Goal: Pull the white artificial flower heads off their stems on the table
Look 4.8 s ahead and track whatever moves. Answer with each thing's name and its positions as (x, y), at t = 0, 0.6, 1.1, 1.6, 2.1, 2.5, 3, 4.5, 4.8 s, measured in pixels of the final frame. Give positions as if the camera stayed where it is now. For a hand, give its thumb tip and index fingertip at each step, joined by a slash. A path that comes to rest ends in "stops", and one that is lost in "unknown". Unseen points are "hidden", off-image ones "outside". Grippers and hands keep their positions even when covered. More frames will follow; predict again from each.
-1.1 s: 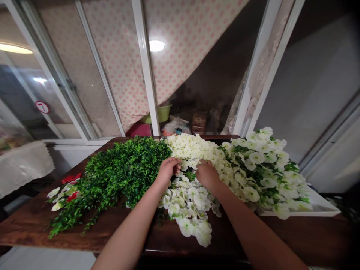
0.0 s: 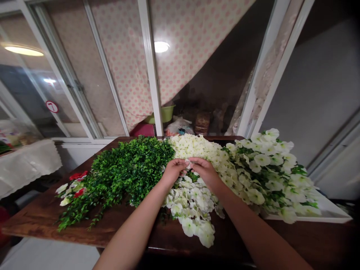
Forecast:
left hand: (190, 163)/(188, 165) (189, 161)/(188, 166) (189, 164)/(188, 168) (183, 160)/(184, 161) (162, 164)/(158, 160) (176, 159)/(177, 155) (167, 152)/(174, 150) (172, 155)/(179, 157) (171, 156)/(178, 157)
right hand: (190, 164)/(188, 159) (189, 165)/(190, 166) (190, 166)/(190, 167) (193, 163)/(195, 165) (191, 165)/(192, 166) (193, 163)/(194, 165) (193, 165)/(195, 165) (195, 162)/(196, 163) (191, 166)/(191, 167)

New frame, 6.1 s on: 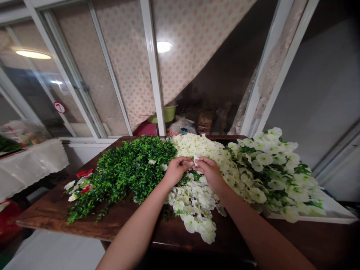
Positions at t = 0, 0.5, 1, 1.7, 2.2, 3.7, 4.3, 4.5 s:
white artificial flower head: (196, 160) (194, 161) (193, 162) (194, 161) (193, 161) (202, 159) (220, 149) (219, 149)
left hand: (194, 164)/(193, 161) (186, 163)/(188, 167) (190, 162)/(189, 168) (191, 162)/(189, 168) (192, 161)/(190, 168) (187, 155)/(193, 164) (193, 161)/(195, 169) (193, 162)/(195, 169)
right hand: (195, 160)/(195, 162) (193, 161)/(193, 164) (194, 162)/(194, 166) (194, 163)/(194, 167) (193, 162)/(193, 165) (206, 152)/(210, 157) (226, 147)/(230, 148) (224, 146)/(227, 149)

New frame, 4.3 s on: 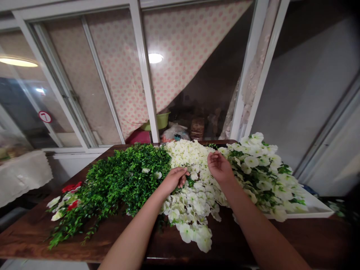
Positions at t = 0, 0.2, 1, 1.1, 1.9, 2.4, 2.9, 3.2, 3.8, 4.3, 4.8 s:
white artificial flower head: (213, 154) (211, 154) (216, 152) (216, 152) (222, 152) stops
left hand: (187, 168)/(190, 175) (187, 168)/(189, 175) (189, 171)/(189, 178) (190, 172)/(190, 178) (191, 175)/(190, 180) (185, 173)/(184, 176) (183, 181)/(183, 176) (186, 181)/(185, 175) (185, 181)/(187, 173) (186, 184)/(188, 176) (186, 186)/(189, 180)
right hand: (217, 152)/(221, 153) (216, 152)/(219, 154) (214, 151)/(216, 148) (215, 151)/(217, 147) (211, 156)/(219, 150) (194, 168)/(192, 166) (195, 179)/(192, 176) (194, 179)/(191, 172) (195, 176)/(191, 173) (193, 172)/(191, 172) (196, 172)/(193, 171)

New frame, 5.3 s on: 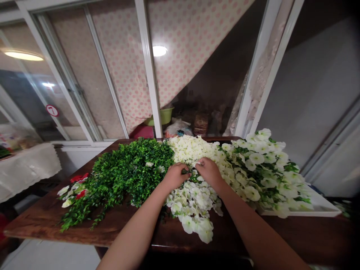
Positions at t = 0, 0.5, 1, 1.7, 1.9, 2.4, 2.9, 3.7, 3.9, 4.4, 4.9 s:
left hand: (190, 175)/(188, 172) (187, 164)/(183, 166) (186, 161)/(183, 168) (186, 163)/(184, 165) (186, 166)/(185, 167) (184, 163)/(185, 159) (189, 165)/(187, 165) (189, 163)/(187, 171) stops
right hand: (199, 165)/(198, 165) (197, 165)/(197, 166) (193, 163)/(194, 164) (192, 162)/(193, 164) (198, 159)/(199, 161) (192, 169)/(192, 170) (191, 165)/(192, 167) stops

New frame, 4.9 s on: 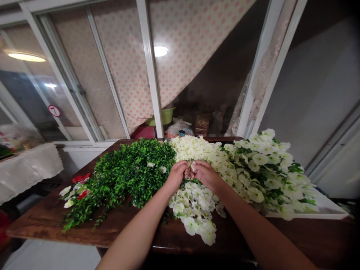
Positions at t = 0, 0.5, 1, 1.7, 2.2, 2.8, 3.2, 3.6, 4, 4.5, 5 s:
white artificial flower head: (193, 166) (194, 165) (193, 165) (193, 166) (194, 166) (194, 166) (193, 166) (194, 165) (193, 166) (193, 165) (204, 157)
left hand: (190, 163)/(187, 172) (189, 163)/(187, 171) (189, 162)/(187, 171) (190, 163)/(187, 172) (191, 164)/(188, 173) (191, 163)/(188, 173) (191, 163)/(187, 172) (191, 163)/(188, 171) (190, 163)/(188, 172) (190, 162)/(188, 170) (180, 156)/(186, 160)
right hand: (192, 165)/(193, 169) (194, 164)/(195, 169) (194, 164)/(195, 170) (193, 165)/(194, 170) (194, 165)/(194, 169) (193, 167)/(194, 169) (192, 167)/(193, 169) (193, 165)/(194, 169) (192, 165)/(193, 168) (192, 164)/(192, 167) (206, 153)/(208, 156)

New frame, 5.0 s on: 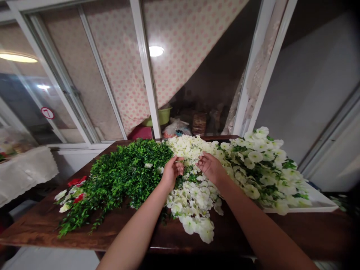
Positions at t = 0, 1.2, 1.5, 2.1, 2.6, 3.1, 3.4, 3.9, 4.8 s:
white artificial flower head: (201, 156) (216, 145) stops
left hand: (177, 156)/(183, 160) (182, 159)/(186, 164) (180, 160)/(182, 164) (187, 171)/(188, 169) (188, 172)/(187, 172) (187, 163)/(186, 168) (189, 165)/(187, 171) (190, 166)/(186, 170) (186, 165)/(185, 171)
right hand: (203, 152)/(205, 156) (221, 146)/(216, 147) (199, 160)/(197, 159) (197, 170)/(195, 171) (194, 166)/(194, 170) (191, 165)/(189, 167) (190, 166)/(188, 165) (189, 164)/(189, 167) (189, 163)/(191, 168)

